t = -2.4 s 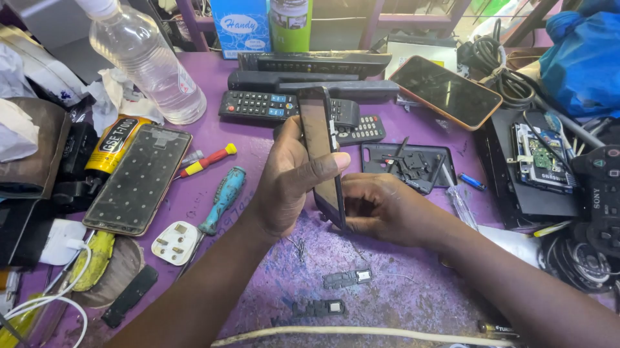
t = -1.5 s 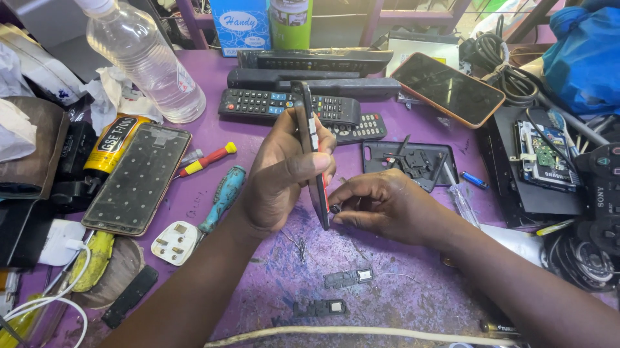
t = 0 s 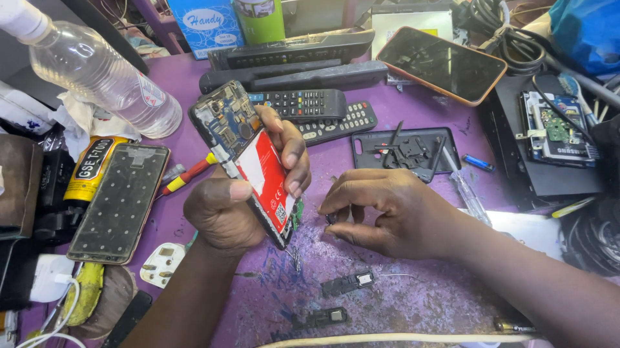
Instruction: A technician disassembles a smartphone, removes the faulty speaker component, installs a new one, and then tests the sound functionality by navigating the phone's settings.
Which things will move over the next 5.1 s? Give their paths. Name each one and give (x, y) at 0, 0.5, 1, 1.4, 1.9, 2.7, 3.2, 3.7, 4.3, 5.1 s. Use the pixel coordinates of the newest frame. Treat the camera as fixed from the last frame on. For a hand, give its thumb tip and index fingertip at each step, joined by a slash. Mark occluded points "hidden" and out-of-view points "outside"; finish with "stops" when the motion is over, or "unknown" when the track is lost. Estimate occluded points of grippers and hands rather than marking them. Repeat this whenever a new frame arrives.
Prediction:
opened smartphone with red battery: (249, 162) (253, 145) (265, 135) (272, 135) (254, 143) (247, 151) (242, 149) (245, 150) (249, 151) (254, 149)
small black speaker with thin wires: (331, 218) (336, 226) (340, 231) (341, 236) (332, 222) (328, 222) (328, 219) (327, 217) (327, 214) (325, 208)
left hand: (243, 192)/(276, 132) (242, 177)/(289, 108) (255, 168)/(307, 99) (259, 166)/(314, 102) (254, 171)/(292, 104) (244, 178)/(279, 105) (240, 174)/(277, 101) (243, 173)/(278, 103) (249, 173)/(280, 104) (253, 168)/(281, 103)
right hand: (328, 236)/(321, 215) (331, 235)/(326, 221) (336, 243)/(331, 222) (341, 247)/(332, 229) (331, 237)/(327, 218) (329, 240)/(326, 217) (328, 236)/(325, 216) (326, 232)/(328, 215) (326, 232)/(325, 213) (324, 228)/(319, 210)

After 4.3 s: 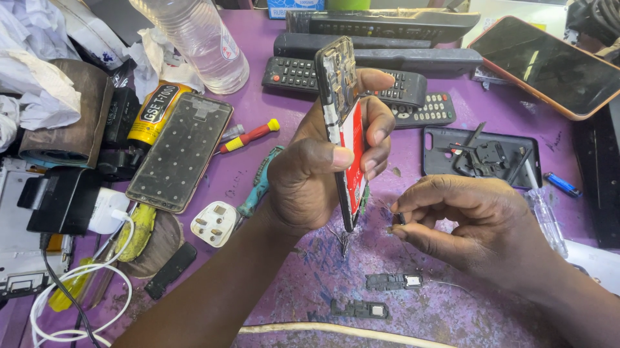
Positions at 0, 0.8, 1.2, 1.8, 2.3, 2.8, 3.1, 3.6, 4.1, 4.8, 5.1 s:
opened smartphone with red battery: (344, 133) (346, 132) (348, 131) (346, 127) (350, 130) (351, 130) (351, 131) (355, 140) (353, 145) (328, 170) (332, 178)
small black speaker with thin wires: (400, 218) (396, 210) (394, 216) (395, 217) (399, 209) (397, 204) (397, 200) (405, 193) (401, 195) (391, 201) (393, 203)
left hand: (345, 159)/(388, 85) (347, 154)/(386, 84) (352, 145)/(381, 85) (353, 136)/(370, 85) (357, 138)/(376, 87) (358, 138)/(375, 86) (358, 134)/(379, 86) (363, 165)/(364, 118) (351, 173)/(371, 99) (322, 196)/(301, 111) (333, 209)/(299, 125)
right hand: (396, 238)/(398, 217) (392, 233)/(388, 211) (398, 235)/(384, 211) (398, 232)/(384, 219) (399, 226)/(390, 213) (398, 220)/(387, 205) (399, 220)/(394, 200) (402, 210)/(405, 201) (396, 210)/(401, 198) (391, 213)/(395, 201) (396, 212)/(396, 206)

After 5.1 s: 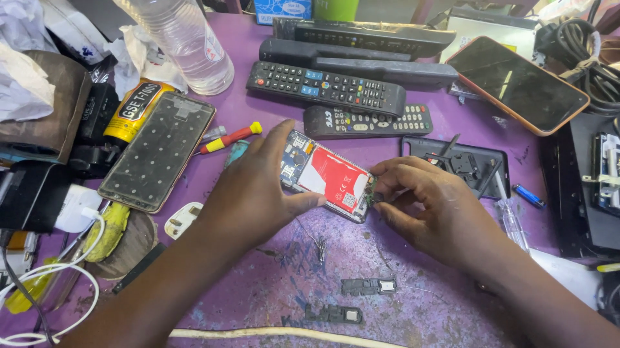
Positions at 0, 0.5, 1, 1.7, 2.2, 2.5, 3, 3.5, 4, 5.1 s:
opened smartphone with red battery: (322, 174) (322, 186) (301, 180) stops
small black speaker with thin wires: (377, 198) (379, 199) (386, 196) (382, 198) (385, 199) (383, 200) (379, 198) (380, 197) (378, 196) (372, 211)
worn blue-handled screwdriver: (237, 153) (228, 158) (225, 176) stops
left hand: (321, 203)/(291, 124) (325, 217)/(287, 152) (343, 211)/(342, 157) (376, 205)/(380, 192) (379, 204)/(382, 191) (377, 204)/(380, 196) (375, 203)/(378, 198) (377, 202)/(379, 198) (374, 202)/(378, 197) (368, 218)/(371, 214)
right hand: (380, 207)/(380, 201) (385, 208)/(382, 199) (391, 205)/(384, 194) (386, 209)/(386, 196) (383, 208)/(388, 205) (384, 210)/(390, 210) (405, 202)/(407, 205) (407, 191)/(411, 189) (422, 182)/(419, 173) (402, 196)/(394, 193)

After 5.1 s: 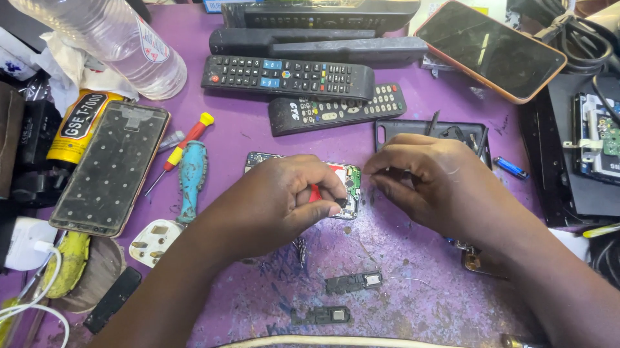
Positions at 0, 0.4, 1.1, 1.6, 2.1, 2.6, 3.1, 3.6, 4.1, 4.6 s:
opened smartphone with red battery: (315, 186) (315, 186) (315, 186) (308, 186) (304, 186) (302, 188) (298, 191) (294, 190) stops
small black speaker with thin wires: (341, 203) (339, 212) (340, 218) (339, 218) (336, 218) (339, 218) (339, 219) (340, 214) (345, 210) hidden
left hand: (338, 211)/(342, 205) (334, 220)/(337, 212) (338, 224)/(336, 215) (316, 216)/(327, 201) (308, 214)/(322, 177) (306, 213)/(322, 187) (303, 207)/(314, 190) (292, 201)/(306, 182) (282, 214)/(304, 167) (294, 223)/(308, 146)
right hand: (372, 182)/(364, 180) (368, 197)/(360, 192) (366, 201)/(356, 198) (363, 202)/(361, 199) (338, 226)/(342, 219) (342, 224)/(347, 229) (344, 225)/(345, 225) (347, 215)/(351, 219) (353, 210)/(358, 213) (323, 238)/(320, 169)

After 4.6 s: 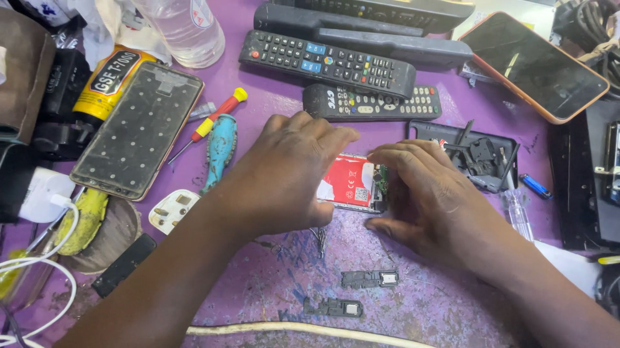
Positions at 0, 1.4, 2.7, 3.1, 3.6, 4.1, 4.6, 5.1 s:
opened smartphone with red battery: (334, 178) (403, 116) (368, 149) (367, 147) (375, 141) (370, 131) (389, 133) (436, 151)
left hand: (327, 211)/(353, 137) (422, 228)/(456, 107) (400, 157)/(387, 140) (392, 147)/(385, 141) (423, 160)/(390, 132) (433, 188)/(375, 117) (436, 213)/(373, 134) (443, 218)/(398, 134)
right hand: (363, 229)/(368, 160) (481, 202)/(504, 147) (417, 233)/(440, 215) (409, 245)/(426, 211) (415, 231)/(418, 215) (417, 201)/(408, 205) (445, 163)/(426, 156) (461, 172)/(450, 124)

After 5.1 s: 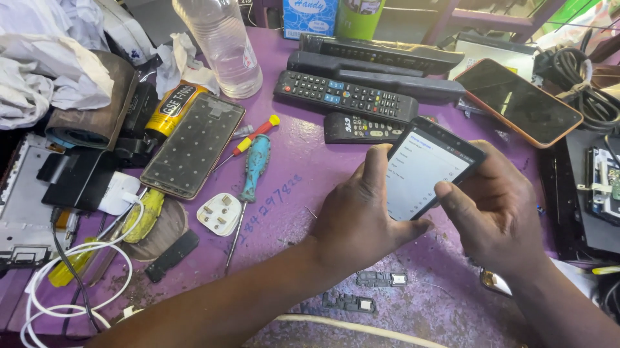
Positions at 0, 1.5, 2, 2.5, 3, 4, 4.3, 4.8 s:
opened smartphone with red battery: (424, 172) (426, 175) (426, 175) (412, 171) (411, 177) (409, 176) (411, 177) (414, 179)
left hand: (432, 227)/(393, 158) (430, 230)/(394, 162) (429, 227)/(394, 163) (429, 229)/(386, 158) (411, 245)/(387, 143) (408, 242)/(384, 131) (398, 242)/(385, 142) (403, 238)/(391, 145)
right hand: (441, 187)/(434, 151) (443, 194)/(436, 174) (435, 200)/(433, 167) (426, 201)/(450, 119) (431, 178)/(450, 122) (420, 190)/(445, 115) (413, 199)/(448, 115) (421, 187)/(447, 126)

